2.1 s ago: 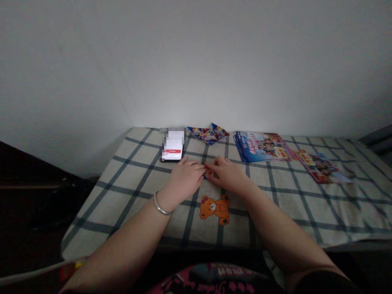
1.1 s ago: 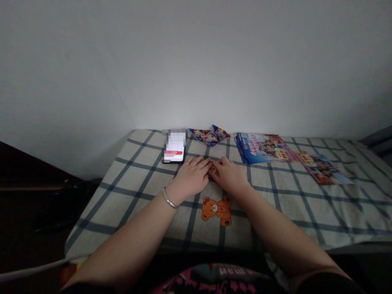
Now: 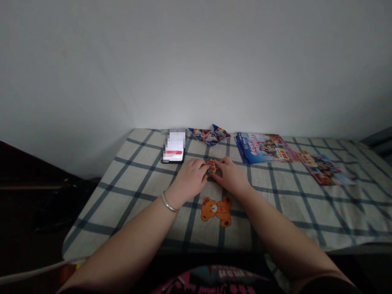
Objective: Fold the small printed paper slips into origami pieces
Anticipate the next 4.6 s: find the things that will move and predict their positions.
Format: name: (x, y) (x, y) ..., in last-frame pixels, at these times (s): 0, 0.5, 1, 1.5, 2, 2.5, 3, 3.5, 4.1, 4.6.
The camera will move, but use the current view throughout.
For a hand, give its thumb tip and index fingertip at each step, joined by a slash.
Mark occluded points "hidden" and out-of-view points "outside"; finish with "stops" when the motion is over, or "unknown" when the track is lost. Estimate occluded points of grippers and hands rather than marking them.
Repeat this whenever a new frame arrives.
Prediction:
right hand: (212, 173)/(213, 161) (210, 178)/(212, 160) (211, 174)/(212, 173) (214, 168)/(215, 178) (216, 165)/(218, 169) (215, 167)/(216, 168) (215, 168)/(213, 168) stops

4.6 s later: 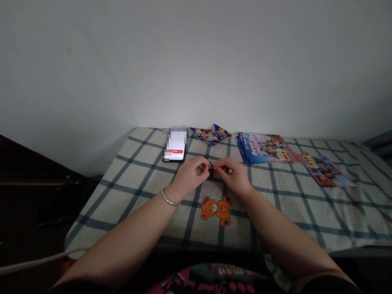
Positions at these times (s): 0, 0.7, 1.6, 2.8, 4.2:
left hand: (206, 169)/(209, 169) (209, 165)/(209, 166) (198, 163)/(207, 163) (204, 167)/(209, 167) (203, 167)/(208, 170)
right hand: (216, 168)/(214, 169) (218, 167)/(218, 166) (230, 166)/(225, 167) (215, 174)/(214, 172) (218, 171)/(216, 172)

